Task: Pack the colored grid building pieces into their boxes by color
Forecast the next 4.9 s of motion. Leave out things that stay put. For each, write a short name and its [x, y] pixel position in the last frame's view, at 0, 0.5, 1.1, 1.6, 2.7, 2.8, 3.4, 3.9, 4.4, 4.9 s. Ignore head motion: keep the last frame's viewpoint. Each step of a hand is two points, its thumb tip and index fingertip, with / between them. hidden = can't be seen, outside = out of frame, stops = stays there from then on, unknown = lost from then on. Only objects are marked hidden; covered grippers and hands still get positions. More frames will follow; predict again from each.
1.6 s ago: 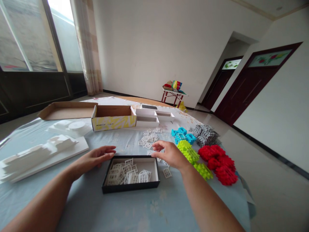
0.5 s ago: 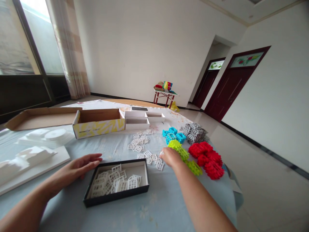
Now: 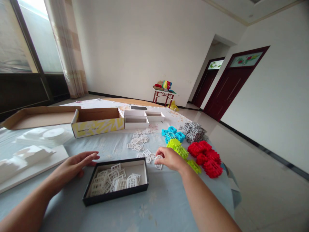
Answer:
white grid piece: hidden hidden hidden hidden [135, 135] [135, 136] [129, 135] [131, 166] hidden hidden
white grid piece: hidden hidden hidden [131, 147] [131, 147] [131, 147] [131, 147] [131, 147] [132, 146] [124, 144]
right hand: [156, 163]/[157, 158] [157, 169]/[159, 162] [134, 169]/[134, 154] [155, 156]/[154, 155] [154, 159]/[150, 157] [154, 159]/[150, 157] [155, 159]/[151, 157] stops

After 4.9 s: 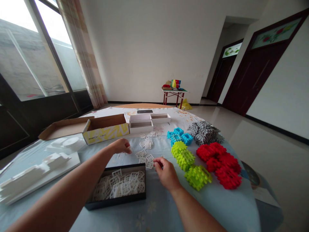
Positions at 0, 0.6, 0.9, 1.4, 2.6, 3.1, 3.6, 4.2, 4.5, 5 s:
white grid piece: [128, 149] [143, 153] [141, 155] [130, 176] hidden hidden hidden hidden hidden hidden
white grid piece: [141, 154] [145, 156] [141, 157] [130, 177] hidden hidden hidden hidden hidden hidden
white grid piece: [142, 160] [142, 160] [142, 160] [142, 160] [142, 160] [149, 160] [124, 168] hidden hidden hidden
white grid piece: [150, 159] [150, 159] [150, 159] [150, 159] [150, 159] [150, 159] [150, 159] [150, 159] [158, 159] [153, 155]
left hand: [132, 149]/[131, 149] [143, 151]/[142, 149] [143, 150]/[142, 149] [134, 174]/[130, 168] [151, 153]/[150, 152] [153, 155]/[151, 155] [130, 161]/[128, 162] [157, 158]/[157, 152] [161, 158]/[159, 156] [156, 157]/[153, 157]
right hand: [157, 163]/[153, 162] [157, 164]/[153, 162] [157, 164]/[153, 162] [157, 164]/[155, 162] [164, 162]/[160, 161] stops

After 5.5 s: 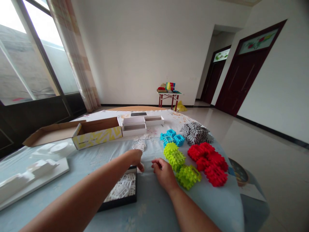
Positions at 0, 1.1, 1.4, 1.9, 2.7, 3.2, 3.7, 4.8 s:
left hand: [143, 164]/[140, 162] [125, 159]/[122, 158] [138, 142]/[137, 140] [152, 139]/[152, 135] [135, 144]/[135, 142] [127, 152]/[126, 152] [134, 150]/[134, 149] [135, 149]/[132, 150]

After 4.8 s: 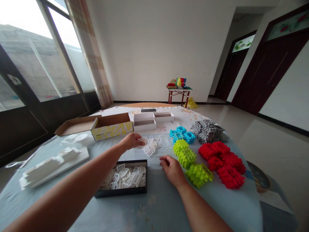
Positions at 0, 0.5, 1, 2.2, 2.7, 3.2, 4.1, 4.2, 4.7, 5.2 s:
white grid piece: [142, 142] [121, 169] hidden hidden hidden hidden hidden hidden hidden hidden
white grid piece: [149, 150] [149, 150] [149, 150] [149, 150] [149, 150] [150, 152] [136, 171] hidden hidden hidden
left hand: [145, 143]/[142, 144] [119, 163]/[121, 158] [144, 138]/[143, 135] [145, 141]/[144, 140] [145, 142]/[144, 142] [149, 152]/[148, 150] [137, 166]/[141, 157] [139, 159]/[141, 153] [150, 141]/[149, 138] [155, 142]/[154, 141]

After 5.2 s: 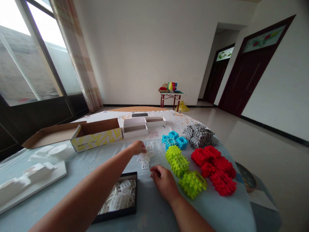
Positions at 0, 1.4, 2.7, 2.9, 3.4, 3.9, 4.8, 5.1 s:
white grid piece: [143, 155] [144, 160] [95, 193] [97, 193] hidden hidden hidden hidden
white grid piece: hidden [149, 148] [149, 148] [149, 148] [149, 148] [148, 146] [147, 154] [146, 165]
white grid piece: hidden hidden [149, 157] [149, 157] [149, 157] [149, 157] [146, 156] [146, 165]
left hand: [146, 150]/[145, 148] [146, 156]/[143, 156] [101, 186]/[105, 181] [99, 193]/[106, 184] [133, 162]/[130, 160] [152, 147]/[152, 144] [152, 155]/[150, 155] [149, 163]/[147, 162]
right hand: [154, 173]/[150, 171] [154, 173]/[150, 171] [153, 175]/[151, 173] [153, 175]/[151, 173] [154, 172]/[151, 171] [154, 172]/[151, 171] [155, 171]/[152, 170] [157, 167]/[155, 165]

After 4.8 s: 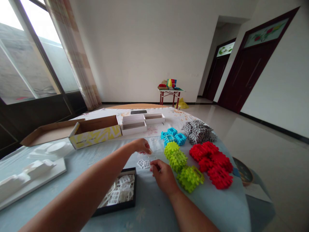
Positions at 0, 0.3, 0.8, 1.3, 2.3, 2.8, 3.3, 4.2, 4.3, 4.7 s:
flat white box lid: [42, 177] [42, 177] [42, 177] [42, 177] [42, 177] [36, 184] [31, 186] [11, 201] stops
white grid piece: [146, 151] [145, 161] [145, 163] hidden hidden hidden hidden hidden hidden hidden
white grid piece: [145, 152] [145, 161] [145, 164] hidden hidden hidden hidden hidden hidden hidden
left hand: [150, 152]/[149, 151] [147, 159]/[145, 158] [150, 160]/[147, 160] [119, 181]/[118, 175] [81, 171]/[86, 164] [24, 185]/[6, 185] [53, 181]/[58, 173] [96, 203]/[111, 191] [96, 208]/[110, 202] [84, 186]/[94, 183]
right hand: [153, 166]/[150, 165] [156, 163]/[153, 161] [156, 164]/[153, 162] [155, 166]/[153, 164] [144, 179]/[144, 172] [144, 177]/[144, 172] stops

